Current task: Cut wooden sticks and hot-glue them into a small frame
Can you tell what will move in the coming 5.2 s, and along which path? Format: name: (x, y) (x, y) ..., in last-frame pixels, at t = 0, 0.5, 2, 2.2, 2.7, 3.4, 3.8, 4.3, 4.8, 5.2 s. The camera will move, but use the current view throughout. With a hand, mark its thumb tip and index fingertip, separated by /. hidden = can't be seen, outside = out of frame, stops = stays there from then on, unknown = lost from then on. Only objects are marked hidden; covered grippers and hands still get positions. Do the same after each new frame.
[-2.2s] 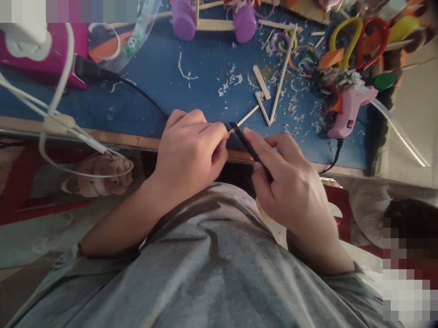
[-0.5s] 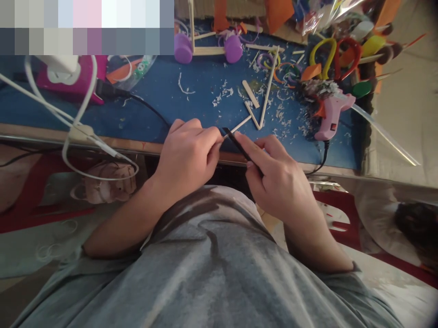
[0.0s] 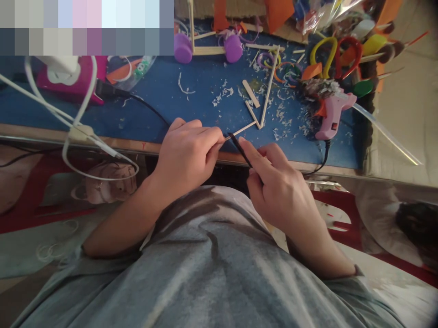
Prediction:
red and black utility knife: (244, 155) (240, 151) (236, 148) (233, 144) (233, 142) (277, 145) (286, 127) (301, 129) stops
thin wooden stick: (240, 130) (239, 128) (241, 134) (238, 129) (238, 125) (234, 131) (232, 134) (242, 150) (255, 172) (246, 181)
left hand: (218, 142)/(217, 150) (216, 141)/(216, 149) (228, 160)/(224, 129) (228, 160)/(224, 128) (228, 160)/(224, 128) (229, 161)/(222, 129) (212, 144)/(215, 144) (226, 155)/(233, 158) (241, 167)/(238, 172) (228, 177)/(224, 189)
right hand: (255, 171)/(238, 140) (251, 166)/(233, 135) (250, 174)/(237, 142) (247, 170)/(235, 137) (245, 165)/(232, 132) (277, 157)/(274, 123) (285, 136)/(281, 111) (338, 132)/(298, 126) (269, 170)/(255, 181) (253, 183)/(254, 196)

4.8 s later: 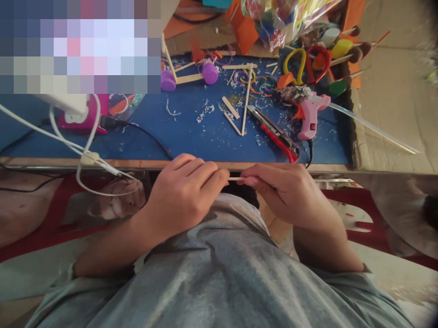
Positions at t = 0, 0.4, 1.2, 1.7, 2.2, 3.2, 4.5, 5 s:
thin wooden stick: (234, 179) (230, 188) (231, 208) (226, 206) (226, 205) (230, 215) (235, 167) outside
short wooden stick piece: hidden hidden hidden hidden hidden hidden (263, 183) (318, 11)
left hand: (220, 176)/(221, 180) (213, 185)/(212, 197) (224, 210)/(208, 219) (221, 207)/(201, 215) (217, 207)/(202, 217) (222, 215)/(208, 225) (246, 170)/(231, 192) outside
right hand: (244, 177)/(238, 186) (235, 189)/(239, 201) (230, 216)/(238, 223) (226, 216)/(242, 223) (225, 214)/(239, 223) (229, 225)/(240, 233) (266, 201)/(255, 211) (298, 27)/(280, 54)

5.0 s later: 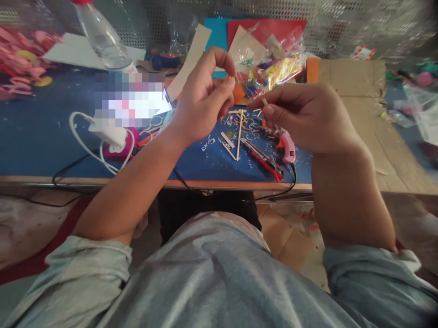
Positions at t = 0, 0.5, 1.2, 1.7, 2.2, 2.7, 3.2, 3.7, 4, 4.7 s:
thin wooden stick: (229, 79) hidden hidden hidden (217, 143) (221, 143) (221, 140) (224, 134) (224, 132) (228, 121)
short wooden stick piece: (265, 102) (241, 74) hidden hidden hidden hidden hidden hidden hidden hidden
short wooden stick: (229, 151) (229, 151) (229, 151) (229, 151) (228, 153) (229, 155) (225, 150) (232, 139) (233, 130) (231, 123)
right hand: (254, 110)/(252, 116) (233, 101)/(240, 97) (237, 132)/(234, 133) (230, 149)/(227, 148) (234, 162)/(233, 150) (234, 155)/(226, 150) (233, 150)/(229, 144) (241, 144)/(237, 138) (239, 138)/(238, 129) (228, 130)/(238, 121)

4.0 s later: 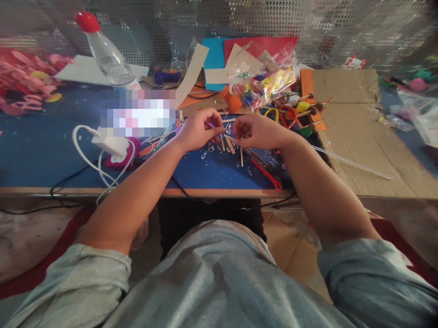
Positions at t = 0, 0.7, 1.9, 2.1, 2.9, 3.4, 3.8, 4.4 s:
thin wooden stick: (222, 140) (226, 130) (228, 143) (228, 142) (228, 143) (225, 137) (224, 135) (224, 133)
short wooden stick: (231, 138) (229, 132) (231, 144) (231, 143) (231, 143) (229, 139) (227, 135) (226, 131)
left hand: (224, 131)/(219, 126) (227, 129)/(228, 122) (234, 152)/(231, 138) (235, 152)/(228, 139) (236, 150)/(227, 143) (233, 133)/(225, 129) (232, 130)/(227, 128) (233, 135)/(223, 134)
right hand: (238, 146)/(237, 137) (227, 139)/(237, 130) (228, 150)/(232, 150) (228, 151)/(231, 152) (226, 150)/(231, 153) (223, 157)/(223, 125) (223, 155)/(218, 123) (222, 152)/(220, 121)

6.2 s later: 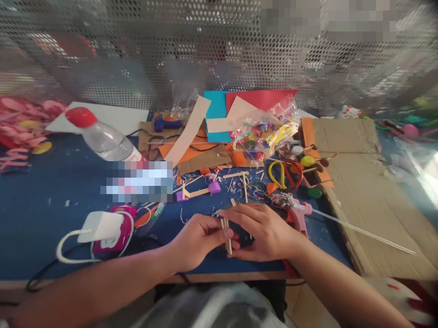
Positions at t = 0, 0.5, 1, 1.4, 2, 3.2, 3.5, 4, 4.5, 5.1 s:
thin wooden stick: (224, 236) (223, 223) (224, 231) (220, 220) (221, 222) (226, 225) stops
short wooden stick piece: (227, 236) (226, 223) (226, 232) (223, 219) (223, 222) (232, 222) stops
short wooden stick: (229, 236) (227, 223) (227, 232) (225, 218) (225, 221) (235, 221) (235, 221) (233, 224) stops
left hand: (242, 236)/(236, 242) (237, 224)/(232, 232) (235, 222)/(233, 238) (233, 223)/(231, 222) (238, 231)/(232, 226) (245, 236)/(230, 236) (241, 233)/(227, 228) (242, 239)/(228, 228) (243, 241)/(228, 228) (240, 241)/(224, 230)
right hand: (226, 254)/(220, 215) (227, 239)/(222, 220) (225, 246)/(219, 219) (225, 234)/(214, 207) (227, 232)/(220, 219) (225, 225)/(238, 224) (226, 223)/(238, 224) (224, 233)/(237, 224) (223, 239)/(234, 225) (220, 237)/(232, 226)

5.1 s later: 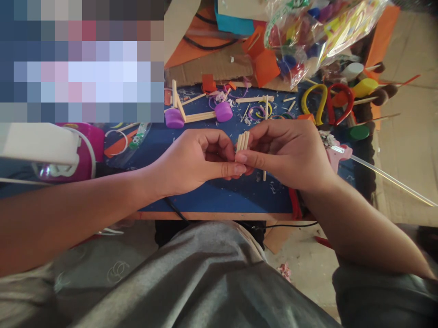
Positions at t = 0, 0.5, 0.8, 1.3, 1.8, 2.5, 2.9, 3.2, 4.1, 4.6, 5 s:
thin wooden stick: (238, 152) (238, 153) (236, 146) (234, 134) (237, 135) (234, 133) (238, 134) (236, 129) (235, 137) (235, 139) (235, 142)
short wooden stick piece: (242, 151) (242, 152) (272, 125) (247, 145) (243, 149) (238, 142) (243, 139) (241, 136) (238, 140) stops
short wooden stick: (245, 151) (246, 152) (273, 124) (252, 147) (247, 151) (242, 142) (246, 139) (244, 137) (241, 141) stops
left hand: (255, 176)/(230, 162) (256, 175)/(232, 162) (265, 165)/(238, 151) (259, 145)/(241, 149) (263, 146)/(239, 151) (257, 144)/(237, 150) (265, 145)/(237, 152) (266, 139)/(237, 150) (266, 149)/(239, 153) (264, 151)/(247, 162) (262, 155)/(249, 164)
right hand: (228, 166)/(245, 156) (229, 168)/(245, 158) (252, 136)/(256, 132) (248, 146)/(240, 155) (248, 147)/(236, 163) (243, 153)/(234, 164) (243, 154)/(231, 158) (247, 149)/(230, 161) (227, 172)/(236, 108) (229, 168)/(232, 117) (228, 173)/(231, 112)

